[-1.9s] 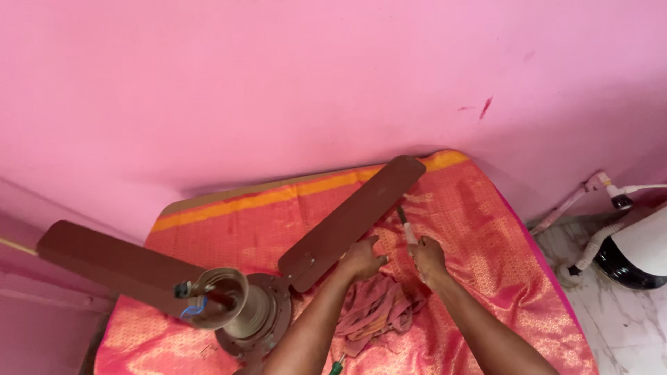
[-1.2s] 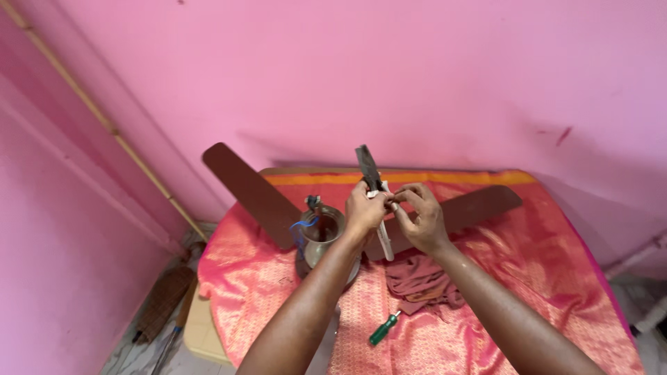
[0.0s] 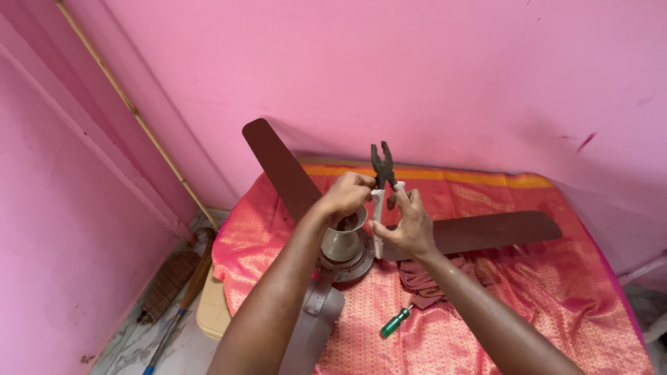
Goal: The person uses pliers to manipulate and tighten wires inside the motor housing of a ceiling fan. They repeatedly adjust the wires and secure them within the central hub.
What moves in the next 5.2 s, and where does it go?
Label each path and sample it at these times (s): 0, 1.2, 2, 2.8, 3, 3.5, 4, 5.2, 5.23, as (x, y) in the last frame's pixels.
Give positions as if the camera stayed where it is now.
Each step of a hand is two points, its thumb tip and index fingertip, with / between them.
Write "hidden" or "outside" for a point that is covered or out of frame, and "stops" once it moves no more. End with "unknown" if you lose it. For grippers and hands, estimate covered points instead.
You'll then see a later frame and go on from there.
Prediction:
white-handled pliers: (386, 190) (364, 228) (362, 225) (363, 228) (362, 228) (372, 221) (380, 223) (393, 207) (394, 207)
left hand: (367, 193)/(381, 189) (343, 194)/(347, 175) (349, 188)/(352, 170) (350, 189)/(353, 168) (350, 189)/(352, 168) (347, 189)/(350, 169) (350, 206)/(341, 172) (398, 220)/(388, 220) (398, 220)/(388, 220)
right hand: (372, 226)/(392, 193) (360, 253)/(363, 230) (354, 241)/(367, 217) (348, 245)/(372, 205) (348, 242)/(372, 206) (366, 229)/(370, 216) (386, 226)/(391, 200) (398, 256)/(393, 226) (399, 254)/(393, 225)

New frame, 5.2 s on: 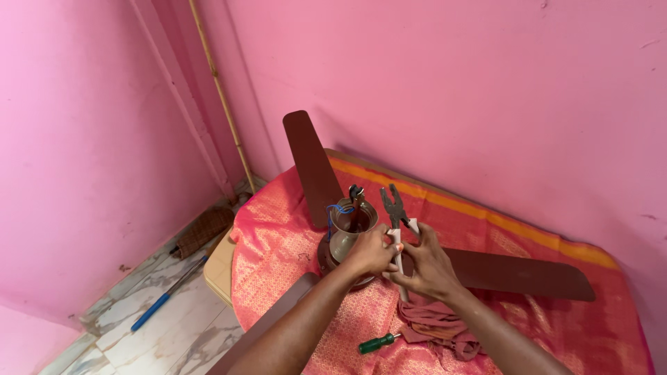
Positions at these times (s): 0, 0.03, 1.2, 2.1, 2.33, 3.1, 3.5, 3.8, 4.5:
white-handled pliers: (401, 229) (402, 229) (404, 243) (399, 234) (400, 232) (406, 231) (405, 225) (403, 222) (408, 221)
left hand: (400, 243)/(391, 239) (399, 243)/(391, 240) (358, 195)/(366, 174) (363, 194)/(368, 184) (363, 194)/(369, 186) (366, 196)/(370, 188) (372, 212)/(382, 182) (380, 219)/(386, 191) (394, 234)/(414, 205)
right hand: (388, 278)/(396, 248) (390, 277)/(397, 246) (431, 247)/(400, 256) (429, 238)/(398, 242) (428, 236)/(395, 237) (433, 233)/(403, 231) (432, 226)/(411, 235) (429, 219)/(394, 231) (422, 214)/(401, 233)

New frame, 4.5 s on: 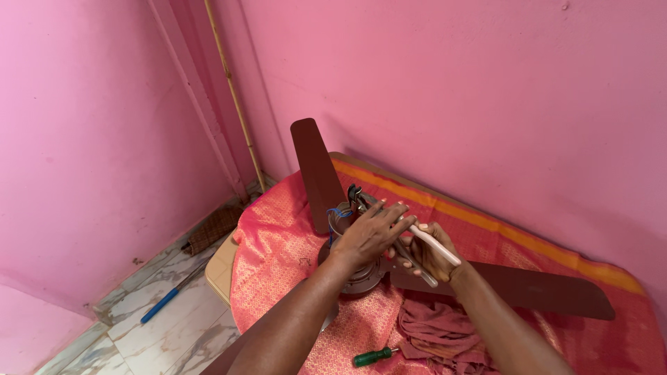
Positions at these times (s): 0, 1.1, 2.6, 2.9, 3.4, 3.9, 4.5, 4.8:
white-handled pliers: (406, 231) (395, 223) (396, 224) (398, 233) (402, 245) (388, 244) (394, 242) (390, 237)
brown ceiling fan: (351, 259) (351, 259) (341, 259) (342, 260) (341, 259) (334, 256) stops
left hand: (391, 243)/(412, 215) (385, 233)/(387, 189) (355, 211)/(358, 196) (357, 213)/(361, 196) (357, 211)/(362, 196) (360, 226)/(367, 177) (385, 235)/(402, 224) (384, 234)/(404, 217)
right hand: (421, 224)/(399, 243) (418, 234)/(413, 206) (405, 258)/(416, 212) (405, 271)/(424, 226) (404, 268)/(406, 261) (408, 251)/(377, 262) (395, 229)/(410, 229) (397, 276)/(408, 220)

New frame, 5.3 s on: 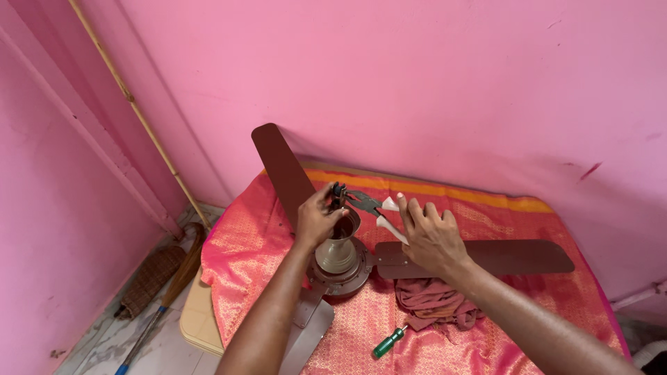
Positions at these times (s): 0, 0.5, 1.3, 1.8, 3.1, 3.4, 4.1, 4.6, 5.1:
white-handled pliers: (386, 214) (387, 210) (388, 210) (388, 220) (387, 229) (386, 235) (390, 226) (398, 226) (405, 225)
left hand: (344, 211)/(328, 179) (343, 202)/(333, 185) (341, 205)/(337, 188) (340, 205)/(335, 184) (350, 201)/(343, 186) (352, 204)/(338, 184) (396, 230)/(389, 233) (394, 228)/(384, 232) (355, 209)/(349, 183)
right hand: (405, 247)/(404, 194) (414, 217)/(404, 191) (405, 248)/(407, 194) (405, 248)/(405, 218) (414, 241)/(401, 249) (409, 243)/(402, 248) (417, 234)/(416, 214) (407, 266)/(410, 245) (424, 266)/(416, 232)

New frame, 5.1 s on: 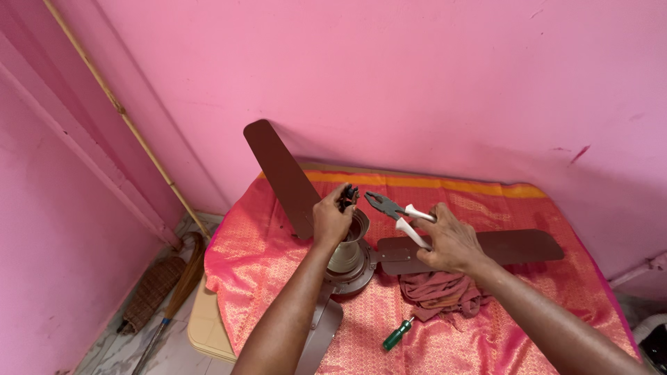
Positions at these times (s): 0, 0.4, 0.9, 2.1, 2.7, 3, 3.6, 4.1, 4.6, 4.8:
white-handled pliers: (404, 218) (407, 215) (399, 218) (394, 219) (399, 213) (397, 212) (397, 211) (395, 199) (394, 192) (394, 193)
right hand: (425, 257)/(415, 224) (424, 243)/(408, 214) (417, 242)/(399, 216) (407, 268)/(405, 226) (416, 253)/(409, 210) (411, 259)/(407, 210) (415, 241)/(411, 205) (413, 208)/(400, 186) (408, 194)/(392, 173) (408, 194)/(394, 173)

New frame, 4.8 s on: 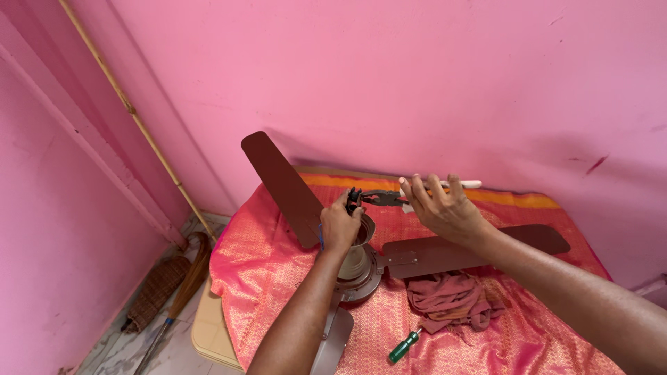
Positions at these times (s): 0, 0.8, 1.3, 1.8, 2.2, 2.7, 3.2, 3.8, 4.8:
white-handled pliers: (406, 199) (405, 207) (406, 208) (403, 211) (404, 215) (405, 219) (411, 218) (409, 234) (419, 216)
left hand: (362, 208)/(349, 187) (360, 206)/(350, 186) (363, 207)/(353, 187) (360, 205)/(351, 186) (361, 207)/(352, 187) (360, 209)/(354, 190) (359, 212)/(356, 192) (360, 206)/(353, 187) (424, 236)/(414, 237)
right hand: (421, 200)/(407, 178) (419, 218)/(406, 182) (413, 222)/(408, 182) (403, 227)/(408, 186) (402, 228)/(412, 193) (401, 238)/(410, 206) (422, 214)/(399, 229) (418, 234)/(411, 214) (438, 225)/(430, 224)

